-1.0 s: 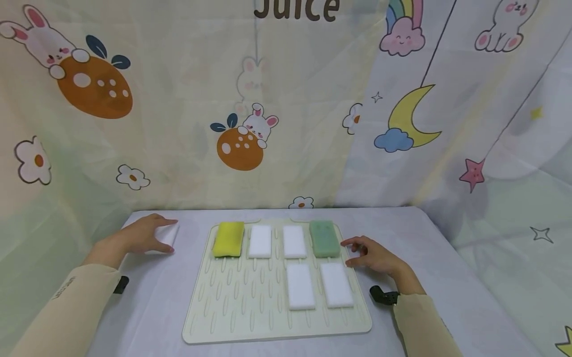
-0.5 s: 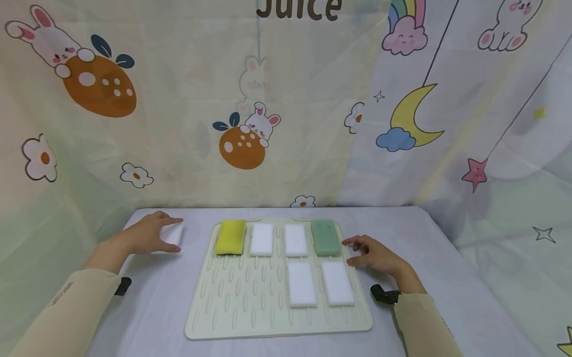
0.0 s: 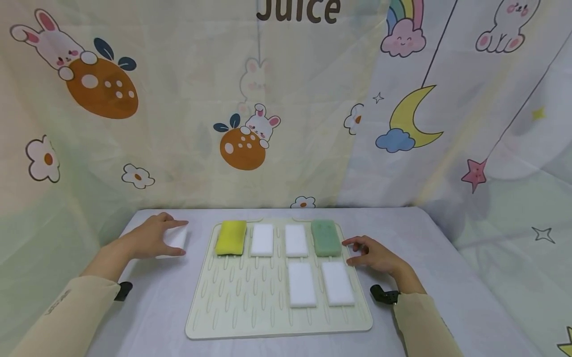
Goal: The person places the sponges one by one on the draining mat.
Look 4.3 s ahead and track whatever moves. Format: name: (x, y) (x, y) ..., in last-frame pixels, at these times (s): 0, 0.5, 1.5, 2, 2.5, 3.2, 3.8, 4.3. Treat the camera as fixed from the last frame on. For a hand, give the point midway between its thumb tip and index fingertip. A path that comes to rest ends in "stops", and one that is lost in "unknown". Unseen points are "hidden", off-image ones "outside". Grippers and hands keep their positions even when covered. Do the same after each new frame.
white rectangular sponge: (175, 237) (180, 240) (202, 246) (215, 253) (231, 264) (254, 278) (262, 282) (262, 283)
left hand: (187, 239) (191, 242) (212, 249) (226, 255) (244, 266) (267, 280) (275, 284) (274, 286)

